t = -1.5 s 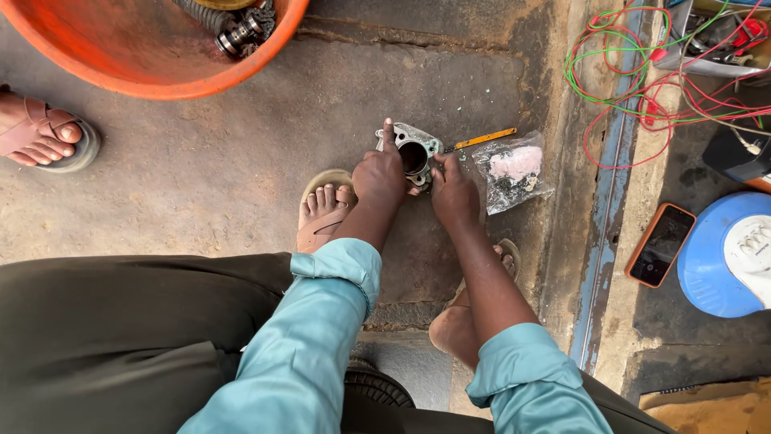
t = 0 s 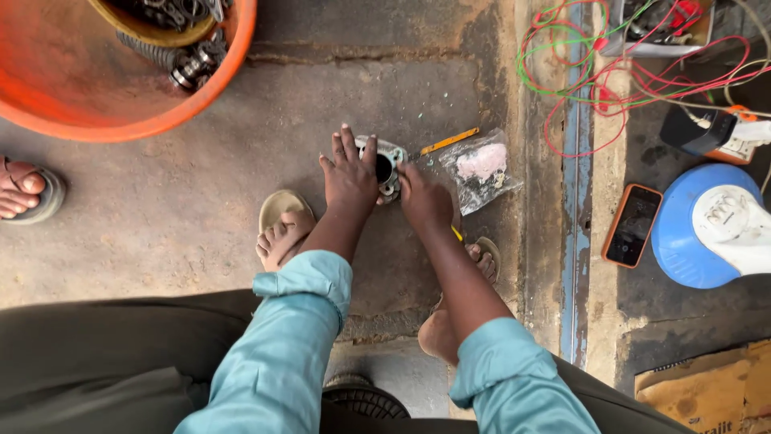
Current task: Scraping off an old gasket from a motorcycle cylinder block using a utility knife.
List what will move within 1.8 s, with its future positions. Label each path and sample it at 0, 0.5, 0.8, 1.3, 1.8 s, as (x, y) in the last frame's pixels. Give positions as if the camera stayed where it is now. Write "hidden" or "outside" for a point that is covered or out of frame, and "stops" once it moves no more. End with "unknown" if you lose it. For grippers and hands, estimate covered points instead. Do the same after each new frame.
yellow utility knife: (455, 231) (458, 230) (460, 229) (462, 227) (461, 213)

